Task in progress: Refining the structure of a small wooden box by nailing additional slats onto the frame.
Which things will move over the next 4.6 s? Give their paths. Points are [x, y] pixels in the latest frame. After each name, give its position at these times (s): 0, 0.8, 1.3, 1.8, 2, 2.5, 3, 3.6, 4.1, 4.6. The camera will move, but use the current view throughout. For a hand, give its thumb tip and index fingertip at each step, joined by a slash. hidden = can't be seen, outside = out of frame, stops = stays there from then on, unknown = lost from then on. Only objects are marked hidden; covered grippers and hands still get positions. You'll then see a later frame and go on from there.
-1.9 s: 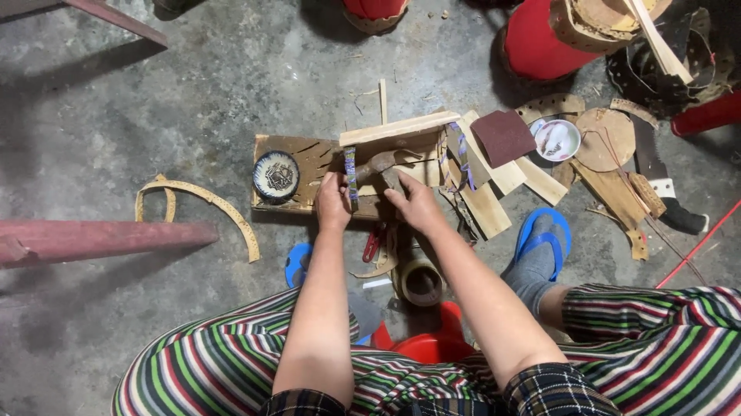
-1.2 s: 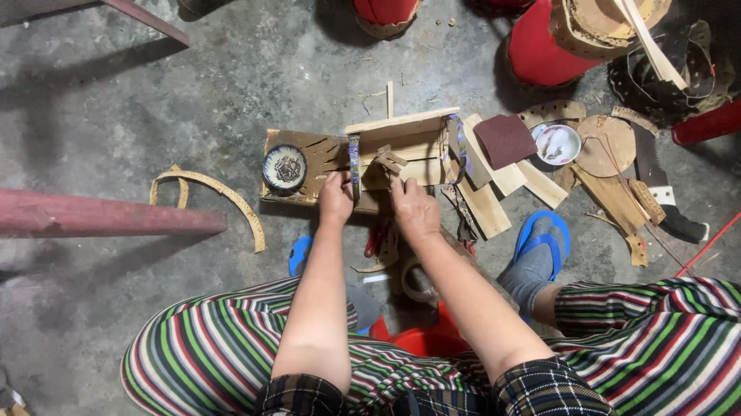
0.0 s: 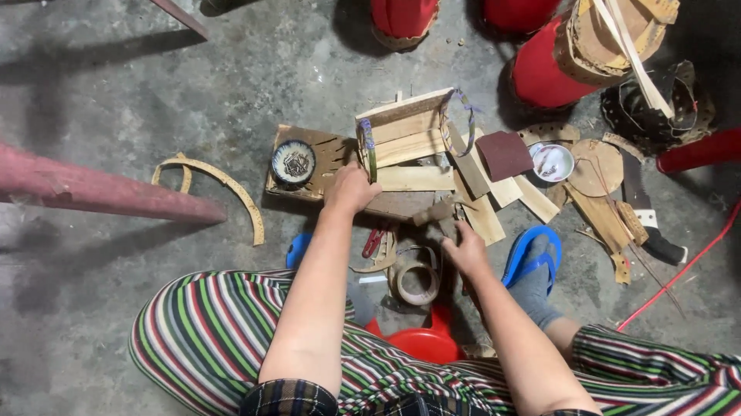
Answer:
claw hammer with wooden handle: [454, 240] [479, 254] stops
wooden slat frame with purple hoops: [415, 131] [413, 136] [411, 142] [406, 140] [399, 146] [389, 161] [398, 164] [415, 162] [424, 168] [423, 179]
pale wooden slat: [415, 178] [415, 178] [417, 186] [414, 185] [392, 187] [385, 187] [397, 188] [418, 184] [421, 191] [423, 202]
left hand: [375, 190]/[364, 188] [379, 176]/[361, 182] [369, 186]/[354, 188] [371, 171]/[351, 189] [360, 178]/[344, 196] [345, 204]/[342, 206] [362, 212]/[352, 214] [373, 214]/[364, 214] [383, 229]/[375, 223] [286, 246]/[275, 225]
right hand: [443, 241]/[452, 226] [413, 205]/[415, 200] [374, 182]/[380, 182] [379, 184]/[385, 184] [387, 181]/[388, 174] [384, 192]/[385, 189] [385, 190]/[384, 191] [372, 186]/[372, 185] [380, 199]/[381, 194] [379, 209]/[379, 203]

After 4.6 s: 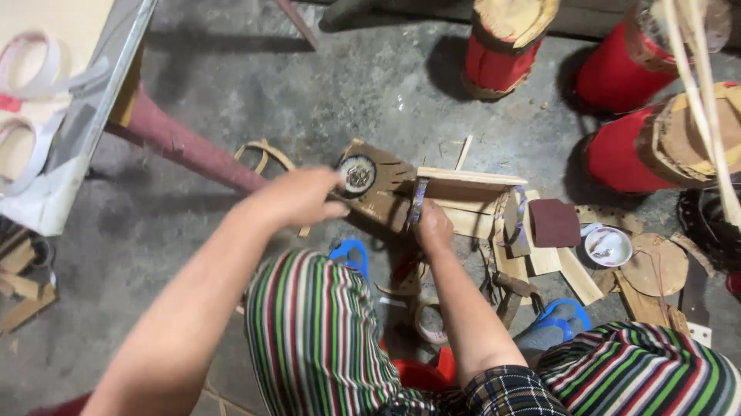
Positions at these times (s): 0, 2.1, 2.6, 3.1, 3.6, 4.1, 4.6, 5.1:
wooden slat frame with purple hoops: [469, 199] [489, 161] [469, 163] [477, 159] [488, 160] [497, 168] [502, 154] [503, 150]
pale wooden slat: [462, 221] [483, 165] [466, 168] [470, 171] [484, 174] [487, 181] [493, 168] [494, 167]
right hand: [419, 214]/[420, 209] [432, 165]/[435, 159] [421, 166]/[424, 157] [437, 172]/[436, 167] [446, 172]/[444, 169] [443, 181]/[447, 176] [444, 173]/[449, 172] [447, 166]/[450, 168]

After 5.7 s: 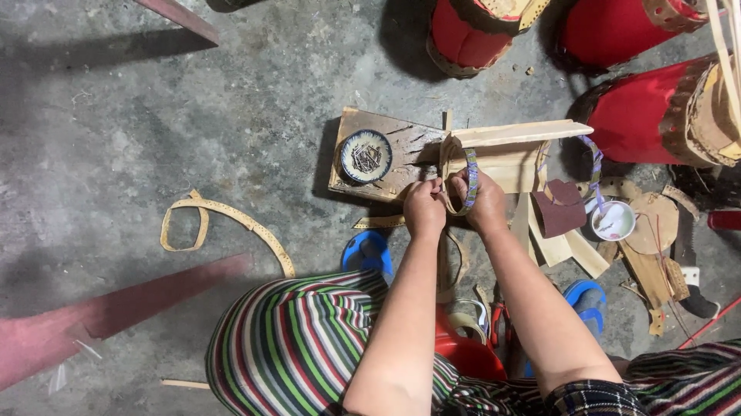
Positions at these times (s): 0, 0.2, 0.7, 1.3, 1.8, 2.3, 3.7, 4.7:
claw hammer with wooden handle: hidden hidden hidden hidden hidden [541, 302] [497, 226] [491, 221]
left hand: [443, 194]/[440, 181] [444, 195]/[440, 182] [442, 196]/[439, 184] [444, 194]/[443, 189] [446, 194]/[445, 189] [444, 192]/[441, 189] [443, 187]/[441, 190] [418, 180]/[432, 187]
right hand: [454, 182]/[457, 184] [453, 181]/[456, 183] [450, 185]/[454, 183] [445, 185]/[452, 184] [445, 189]/[454, 189] [522, 274]/[536, 279] [474, 222]/[489, 192] [462, 214]/[471, 184]

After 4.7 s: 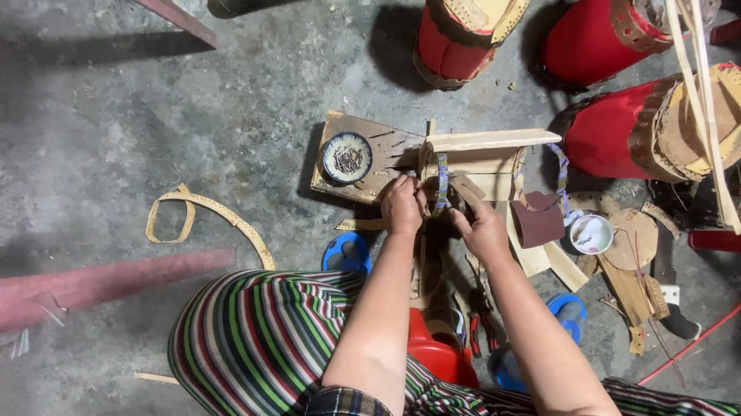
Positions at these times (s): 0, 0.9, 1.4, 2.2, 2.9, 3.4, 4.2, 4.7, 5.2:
claw hammer with wooden handle: [470, 210] [471, 213] [470, 211] [471, 208] [471, 206] [471, 207] [463, 222] [467, 219] [510, 213]
pale wooden slat: [486, 187] [489, 189] [493, 188] [495, 187] [497, 189] [497, 191] [489, 189] [488, 189] [470, 188]
left hand: [408, 180]/[421, 187] [425, 192]/[422, 188] stops
right hand: [449, 213]/[457, 185] [457, 198]/[459, 204] [458, 197]/[465, 190] [459, 197]/[467, 190] [452, 192]/[464, 185] [451, 206]/[465, 197] [451, 216]/[471, 200] [453, 219]/[474, 203] [494, 200]/[508, 196]

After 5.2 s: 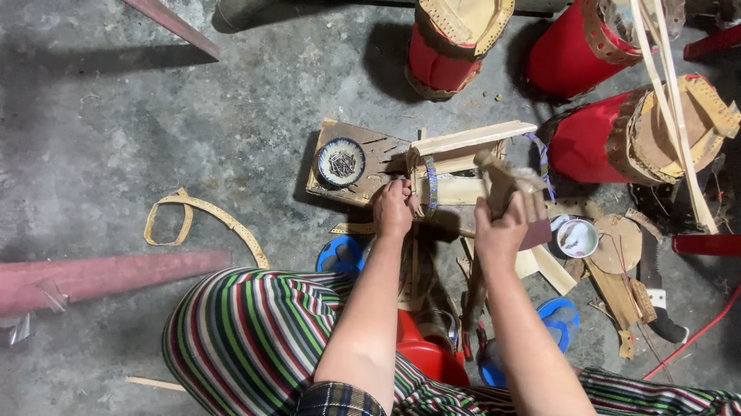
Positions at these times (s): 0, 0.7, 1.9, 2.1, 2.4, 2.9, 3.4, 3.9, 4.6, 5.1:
claw hammer with wooden handle: [496, 210] [553, 186] [552, 210] [557, 214] [524, 212] [454, 227] [449, 231] [449, 228] [448, 225] [457, 229]
pale wooden slat: [459, 191] [462, 191] [466, 190] [466, 192] [464, 189] [474, 192] [475, 191] [472, 190] [476, 190] [470, 192]
left hand: [414, 198]/[408, 185] [416, 200]/[409, 187] [431, 222]/[414, 210] [430, 215]/[415, 209] [425, 215]/[412, 207] [421, 210]/[410, 206] [422, 216]/[410, 206] stops
right hand: [480, 198]/[493, 194] [541, 181]/[550, 175] [524, 206]/[532, 199] [531, 206]/[541, 198] [500, 198]/[517, 187] [447, 211]/[447, 208] [437, 200]/[442, 203] [436, 206]/[440, 208] [440, 198]/[444, 206] [446, 214]/[463, 214]

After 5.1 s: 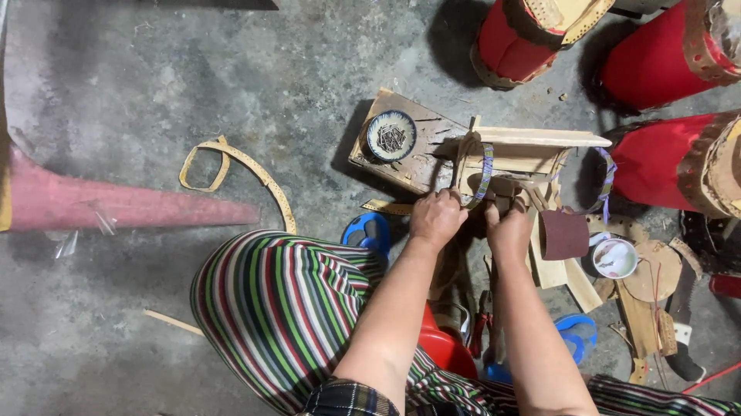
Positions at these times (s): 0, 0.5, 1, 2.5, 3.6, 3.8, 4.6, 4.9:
claw hammer with wooden handle: [502, 225] [495, 256] [487, 280] stops
left hand: [468, 205]/[452, 196] [461, 205]/[452, 191] [452, 205]/[452, 187] [455, 195]/[450, 188] [456, 192]/[457, 178] stops
right hand: [489, 207]/[505, 210] [488, 236]/[504, 240] [487, 216]/[488, 207] [467, 180]/[466, 179] [463, 188]/[461, 177] stops

